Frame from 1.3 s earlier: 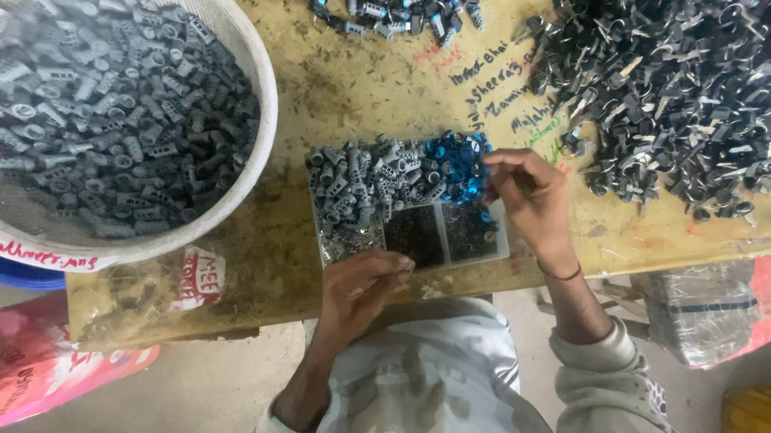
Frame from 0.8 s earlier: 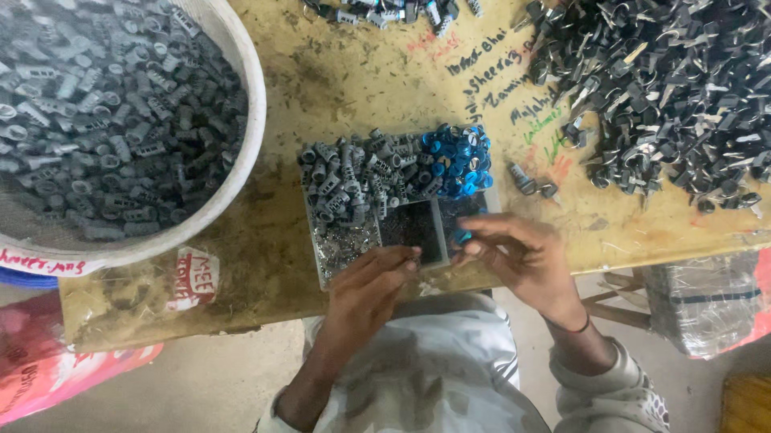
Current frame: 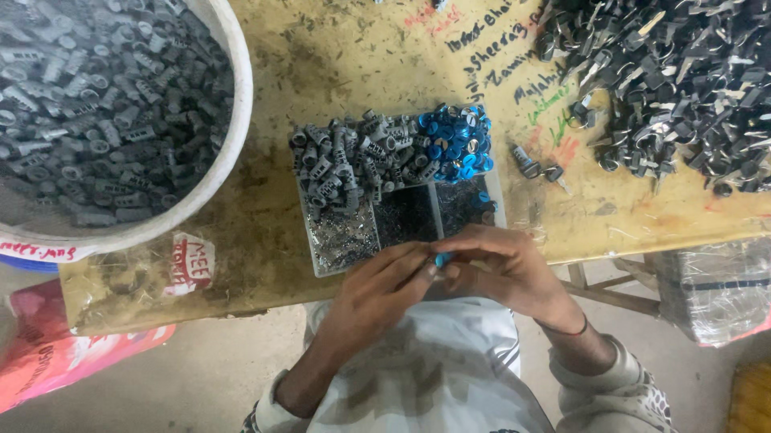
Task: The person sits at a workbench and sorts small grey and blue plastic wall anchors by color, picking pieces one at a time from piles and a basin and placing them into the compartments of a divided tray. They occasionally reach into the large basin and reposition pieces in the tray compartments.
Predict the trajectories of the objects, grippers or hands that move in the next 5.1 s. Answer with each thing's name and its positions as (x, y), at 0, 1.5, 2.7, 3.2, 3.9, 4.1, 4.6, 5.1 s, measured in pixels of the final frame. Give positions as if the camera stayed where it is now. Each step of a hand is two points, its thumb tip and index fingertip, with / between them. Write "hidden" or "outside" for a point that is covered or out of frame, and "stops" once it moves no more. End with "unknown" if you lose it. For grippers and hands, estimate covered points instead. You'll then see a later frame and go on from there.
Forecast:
grey lock cylinder: (429, 261) (384, 250) (377, 240) (381, 240) (315, 267) (349, 255) (377, 239) (376, 247)
blue round cap: (440, 260) (396, 241) (387, 233) (391, 233) (328, 264) (363, 249) (389, 235) (387, 243)
left hand: (419, 288)/(430, 270) (388, 250)/(384, 231) (384, 240)/(377, 220) (390, 241)/(383, 220) (333, 267)/(319, 249) (368, 255)/(353, 236) (389, 243)/(382, 225) (387, 252)/(382, 234)
right hand: (456, 278)/(439, 249) (480, 219)/(485, 207) (469, 169)/(466, 157) (452, 166)/(450, 154) (415, 244)/(401, 233) (543, 156)/(536, 143) (526, 180)/(528, 163) (563, 177)/(572, 152)

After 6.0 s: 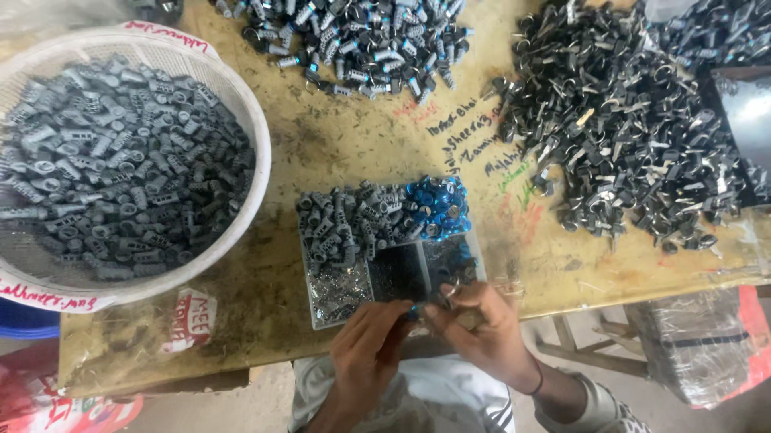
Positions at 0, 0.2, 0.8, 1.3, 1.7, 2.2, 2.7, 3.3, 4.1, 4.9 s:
black keys with grey lock cylinder: (458, 308) (419, 307) hidden hidden hidden hidden hidden hidden hidden hidden
left hand: (407, 322)/(404, 305) (409, 325)/(406, 307) (352, 312)/(348, 306) (347, 309)/(341, 302) (363, 302)/(358, 293) (392, 296)/(393, 283) (392, 300)/(393, 288) (389, 296)/(389, 294) (392, 297)/(393, 285) (398, 295)/(395, 283)
right hand: (434, 315)/(450, 300) (420, 345)/(428, 304) (413, 284)/(407, 263) (420, 291)/(407, 269) (403, 287)/(402, 275) (405, 286)/(400, 295) (404, 293)/(399, 295) (408, 290)/(405, 291) (409, 284)/(399, 290) (411, 277)/(401, 282)

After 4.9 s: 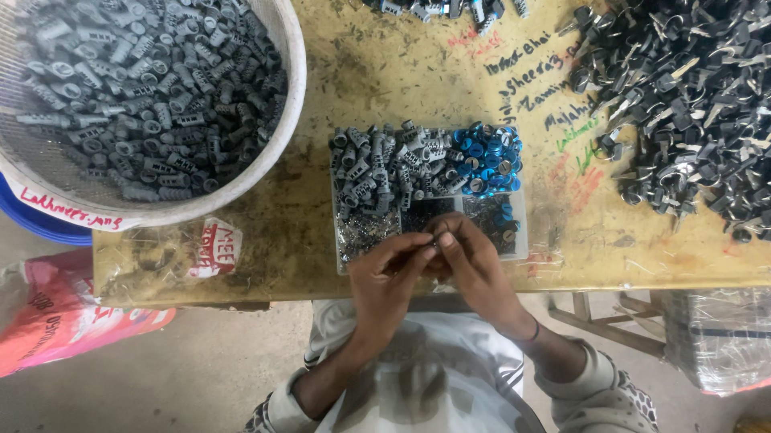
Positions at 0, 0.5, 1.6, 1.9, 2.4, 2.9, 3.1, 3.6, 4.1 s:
left hand: (428, 251)/(426, 238) (428, 252)/(428, 240) (427, 270)/(430, 265) (421, 265)/(425, 256) (432, 269)/(436, 264) (427, 283)/(435, 274) (425, 282)/(430, 274) (426, 295)/(431, 290) (421, 289)/(427, 286)
right hand: (445, 234)/(433, 238) (448, 241)/(431, 244) (449, 265)/(445, 252) (493, 247)/(491, 227) (460, 278)/(463, 269) (452, 292)/(452, 287) (442, 288)/(449, 273) (439, 304)/(436, 286) (433, 212)/(438, 196)

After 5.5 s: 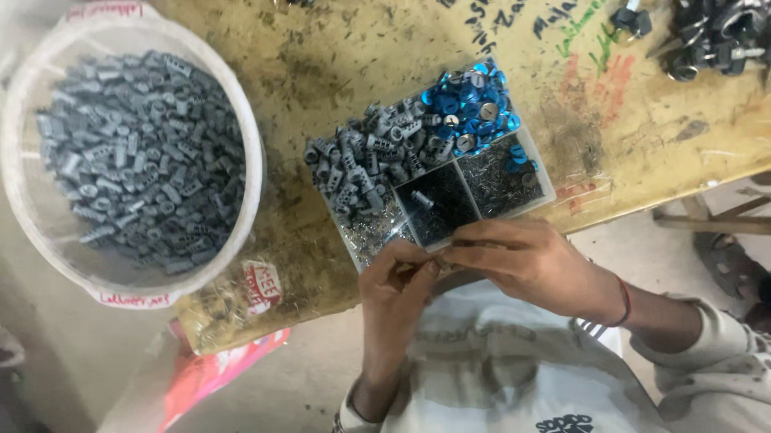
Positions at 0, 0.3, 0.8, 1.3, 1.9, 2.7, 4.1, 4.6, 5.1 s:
grey lock cylinder: (436, 255) (434, 256) (433, 248) (435, 250) (443, 246) (460, 248) (460, 250) (475, 233) hidden
blue round cap: (517, 154) (517, 154) (517, 162) (514, 166) (507, 184) (467, 242) (465, 247) (476, 232) hidden
pair of black-headed keys: hidden hidden hidden hidden hidden hidden (578, 170) (516, 203) (588, 153)
left hand: (435, 263)/(429, 261) (440, 271)/(433, 254) (432, 249)/(430, 244) (428, 251)/(429, 249) (440, 254)/(435, 250) (454, 275)/(453, 258) (458, 258)/(448, 243) (461, 262)/(452, 238) (451, 257)/(445, 224)
right hand: (479, 265)/(454, 252) (454, 284)/(449, 256) (524, 175)/(521, 154) (522, 157)/(527, 149) (518, 198)/(517, 175) (477, 240)/(480, 236) (612, 136)/(596, 141) (517, 206)/(512, 184) (578, 172)/(574, 147)

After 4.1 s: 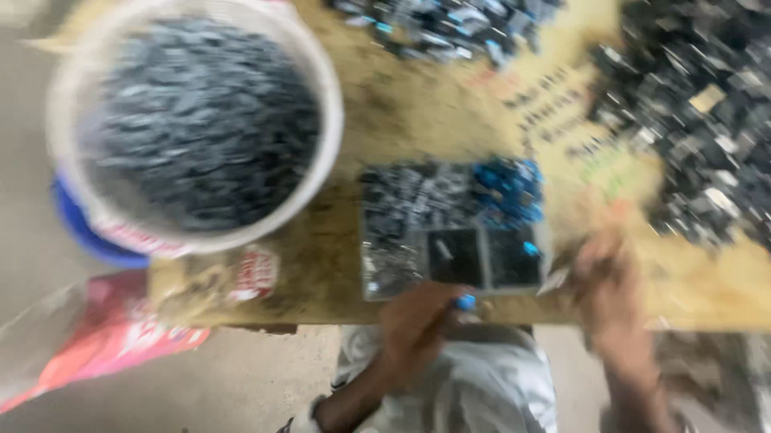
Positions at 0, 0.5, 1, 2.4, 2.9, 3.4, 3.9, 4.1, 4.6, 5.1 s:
grey lock cylinder: (453, 304) (468, 295) hidden (576, 216) stops
blue round cap: (465, 302) (474, 293) hidden (583, 230) stops
pair of black-headed keys: (566, 272) (510, 281) (586, 260) (591, 247) stops
left hand: (460, 309)/(461, 292) (459, 314)/(464, 289) (452, 306)/(455, 276) (392, 266)/(388, 263) (388, 273)/(388, 268) (430, 304)/(428, 296) (439, 303)/(438, 295) (442, 298)/(441, 290) (454, 302)/(456, 293) (455, 309)/(457, 303)
right hand: (603, 254)/(588, 253) (512, 283)/(515, 263) (576, 272)/(581, 251) (438, 290)/(435, 286) (437, 295)/(433, 287) (500, 281)/(497, 266) (512, 256)/(513, 248) (518, 265)/(520, 257) (507, 281)/(508, 273) (475, 311)/(475, 305)

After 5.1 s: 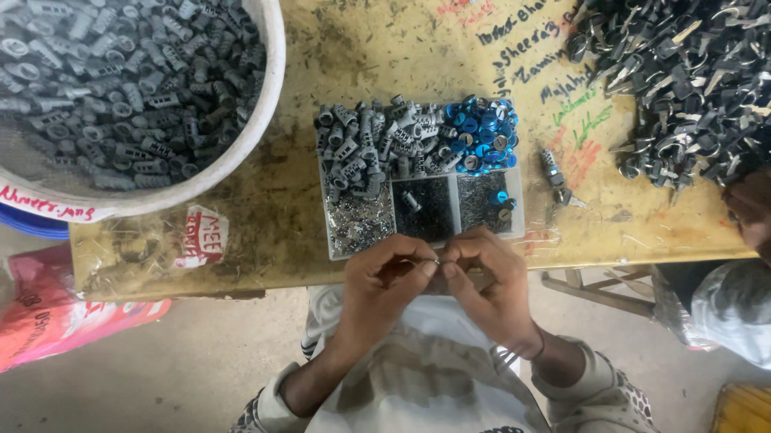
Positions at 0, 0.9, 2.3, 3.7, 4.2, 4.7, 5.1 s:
grey lock cylinder: (411, 201) (411, 201) (418, 244) (441, 268) (430, 259) (440, 262) hidden
pair of black-headed keys: (563, 195) (563, 195) (563, 195) (563, 195) (563, 185) (502, 247) (479, 250)
left hand: (428, 265)/(429, 258) (412, 274)/(415, 272) (421, 262)/(416, 253) (441, 280)/(439, 258) (441, 265)/(438, 242) (442, 276)/(448, 248) (448, 279)/(453, 254)
right hand: (448, 265)/(448, 259) (434, 211)/(441, 197) (444, 263)/(430, 244) (451, 277)/(452, 247) (576, 204)/(587, 184) (485, 247)/(516, 237) (478, 255)/(492, 252)

